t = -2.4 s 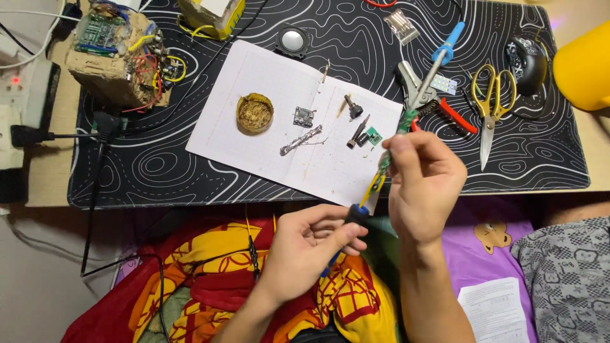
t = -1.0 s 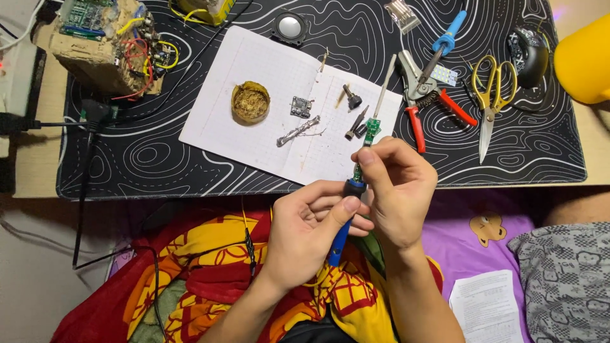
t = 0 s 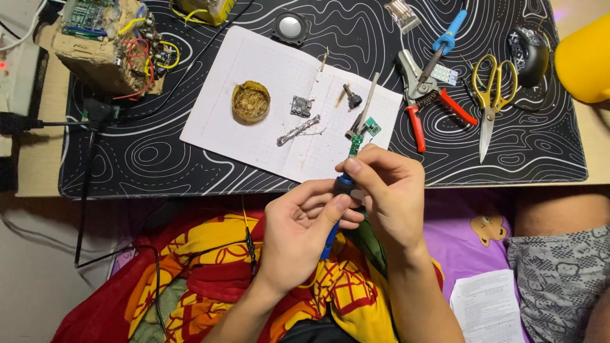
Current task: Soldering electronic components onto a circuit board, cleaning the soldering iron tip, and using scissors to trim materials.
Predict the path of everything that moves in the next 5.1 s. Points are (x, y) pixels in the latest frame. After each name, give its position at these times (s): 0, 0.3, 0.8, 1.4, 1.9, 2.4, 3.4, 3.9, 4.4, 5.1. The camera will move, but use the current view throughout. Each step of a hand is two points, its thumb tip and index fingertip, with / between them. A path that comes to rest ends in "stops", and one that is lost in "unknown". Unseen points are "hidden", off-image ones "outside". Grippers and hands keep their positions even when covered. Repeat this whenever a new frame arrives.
blue soldering iron handle with black grip: (335, 217) (335, 217) (334, 220) (332, 208) (333, 205) (336, 202) (344, 215) (344, 211) (338, 200) (332, 211)
narrow green circuit board with white heating rod: (356, 143) (357, 144) (349, 154) (347, 155) (349, 159) (353, 166) (368, 181) (365, 179) (358, 170) (358, 162)
left hand: (344, 204)/(350, 185) (345, 207)/(349, 187) (342, 206)/(347, 187) (340, 207)/(341, 185) (341, 208)/(342, 186) (343, 215)/(343, 191) (347, 229)/(349, 207) (345, 224)/(349, 203) (340, 207)/(347, 191) (340, 196)/(347, 184)
right hand: (351, 164)/(346, 170) (352, 163)/(351, 168) (345, 173)/(345, 179) (355, 163)/(353, 157) (359, 164)/(354, 151) (360, 163)/(357, 154) (404, 146)/(399, 153) (369, 176)/(369, 172) (356, 168)/(359, 172) (346, 160)/(356, 174)

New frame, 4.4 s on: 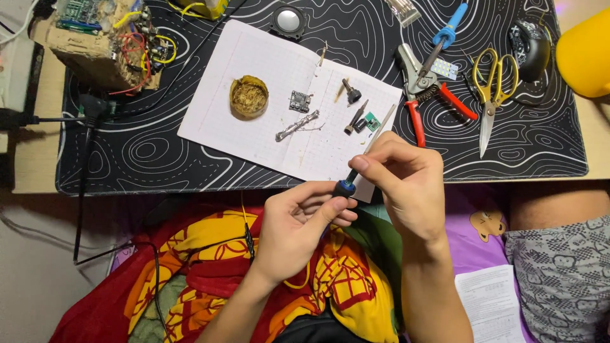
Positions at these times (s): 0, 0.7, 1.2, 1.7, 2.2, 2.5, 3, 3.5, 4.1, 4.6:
blue soldering iron handle with black grip: (338, 198) (333, 209) (336, 201) (342, 191) (349, 136) (351, 112) (362, 124) (374, 119) stops
narrow green circuit board with white heating rod: (358, 168) (358, 159) (357, 160) (359, 158) (369, 97) (369, 86) (384, 122) (388, 122) (388, 122) (393, 118)
left hand: (341, 205)/(348, 189) (341, 193)/(348, 182) (342, 195)/(348, 181) (344, 203)/(346, 180) (354, 141)/(359, 123) (348, 125)/(357, 106) (352, 133)/(356, 130) (365, 130)/(361, 131) (367, 127)/(366, 129) (367, 126)/(367, 127)
right hand: (357, 165)/(360, 170) (347, 158)/(356, 171) (346, 161)/(356, 171) (351, 170)/(363, 172) (359, 113)/(371, 115) (374, 97)/(375, 89) (400, 130)/(398, 119) (402, 128)/(398, 130) (396, 124)/(392, 125) (407, 124)/(401, 133)

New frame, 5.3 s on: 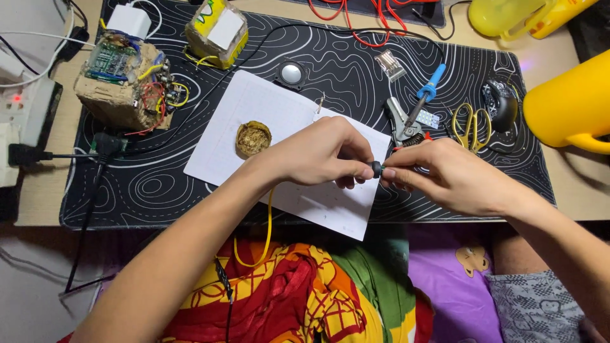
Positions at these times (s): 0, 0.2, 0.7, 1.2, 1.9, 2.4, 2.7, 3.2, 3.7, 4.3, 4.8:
blue soldering iron handle with black grip: (374, 170) (374, 171) (376, 173) (375, 176) (372, 177) (358, 182) (358, 182) (350, 180) (347, 176) (338, 178) (301, 184)
narrow green circuit board with white heating rod: (384, 171) (383, 171) (387, 173) (385, 178) (382, 178) (406, 178) (402, 181) (389, 188) (390, 179) (383, 181) (352, 172)
left hand: (365, 178)/(367, 180) (366, 180)/(366, 181) (368, 182)/(364, 186) (366, 185)/(362, 189) (365, 186)/(360, 186) (313, 192)/(323, 193) (321, 187)/(329, 190) (317, 175)/(330, 180) (309, 176)/(327, 173) (301, 182)/(313, 175) (265, 200)/(279, 191)
right hand: (392, 176)/(389, 181) (390, 178)/(390, 183) (396, 178)/(399, 190) (397, 182)/(395, 189) (392, 183)/(384, 183) (414, 182)/(403, 184) (412, 187)/(397, 184) (399, 190)/(383, 193) (402, 180)/(383, 186) (418, 201)/(408, 178) outside/(426, 328)

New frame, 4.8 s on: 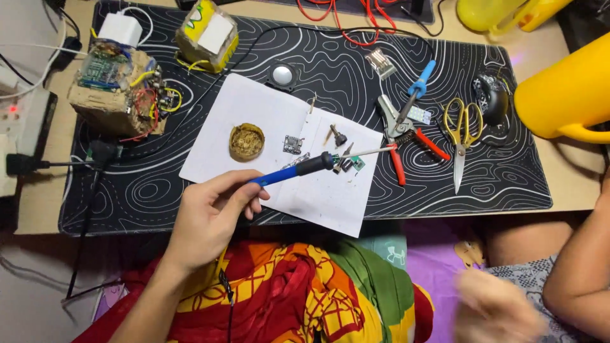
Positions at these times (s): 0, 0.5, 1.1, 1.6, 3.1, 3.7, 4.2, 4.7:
blue soldering iron handle with black grip: (291, 172) (344, 205) (340, 204) (343, 205) (337, 191) (322, 201) (318, 209) (316, 209)
narrow green circuit board with white heating rod: (339, 158) (393, 188) (392, 187) (394, 183) hidden (313, 163) (300, 171) (299, 173)
gold-handled scissors: (461, 145) (461, 145) (461, 145) (461, 145) (461, 145) (476, 142) (515, 270) (485, 310)
left hand: (256, 190)/(269, 181) (307, 226)/(319, 215) (302, 227)/(313, 216) (307, 232)/(315, 220) (343, 218)/(352, 187) (328, 222)/(337, 195) (323, 225)/(332, 204) (324, 225)/(330, 207)
right hand: (424, 324)/(422, 310) (389, 193)/(372, 175) (391, 191)/(390, 184) (391, 187)/(388, 179) (369, 170)/(354, 173) (476, 152)/(477, 160) (486, 282)/(516, 250) (476, 298)/(511, 278)

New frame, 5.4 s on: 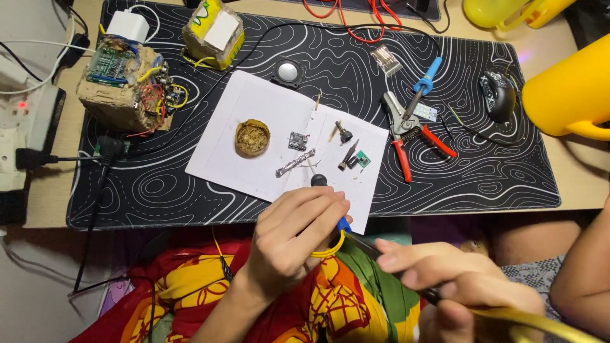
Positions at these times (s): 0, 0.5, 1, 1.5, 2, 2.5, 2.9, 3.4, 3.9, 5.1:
blue soldering iron handle with black grip: (334, 206) (327, 200) (321, 192) (334, 218) (391, 225) (400, 225) (411, 226) (412, 225) (389, 198) (371, 189)
narrow green circuit board with white heating rod: (314, 171) (298, 169) (287, 165) (369, 180) (451, 196) (447, 181) (461, 184) (467, 188) (424, 150) (393, 140)
gold-handled scissors: (457, 307) (434, 306) (450, 295) (423, 244) (467, 232) (448, 229) (457, 234) (459, 242) (433, 203) (437, 302)
left hand: (341, 224)/(346, 203) (339, 214)/(340, 198) (337, 207)/(337, 191) (341, 237)/(320, 223) (344, 261)/(354, 260) (366, 268)/(374, 274) (371, 265)/(379, 272) (370, 267)/(376, 269) (358, 235)/(375, 223) (358, 216)/(373, 221)
right hand: (456, 303)/(456, 298) (396, 280)/(399, 286) (392, 259)/(380, 266) (388, 237)/(382, 232) (436, 208)/(421, 195) (417, 213)/(396, 216) (432, 217)/(404, 217) (432, 222)/(407, 219) (399, 188)/(379, 192) (399, 326)/(385, 302)

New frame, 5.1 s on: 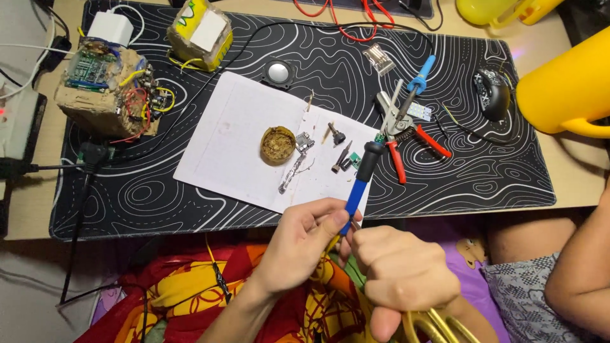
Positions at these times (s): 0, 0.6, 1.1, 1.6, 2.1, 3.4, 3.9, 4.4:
blue soldering iron handle with black grip: (358, 189) (358, 203) (370, 214) (356, 228) (361, 242) hidden hidden hidden
narrow green circuit board with white heating rod: (380, 137) (384, 150) (406, 167) (449, 169) (451, 150) (439, 157) (436, 169) (441, 165)
gold-handled scissors: (415, 313) (501, 196) (468, 190) (525, 190) (526, 158) (490, 175) (486, 185) (489, 184)
left hand: (346, 216)/(361, 220) (340, 231)/(361, 228) (346, 243)/(363, 247) (337, 250)/(351, 253) (354, 270)/(362, 241) (381, 212)/(387, 207) (389, 212)/(379, 202) (387, 215)/(385, 209)
right hand: (381, 333)/(371, 306) (459, 185)/(456, 184) (412, 174)/(413, 168) (481, 157)/(485, 157) (475, 133)/(475, 136) (459, 148)/(471, 144) (464, 153)/(466, 156) (467, 153)/(468, 152)

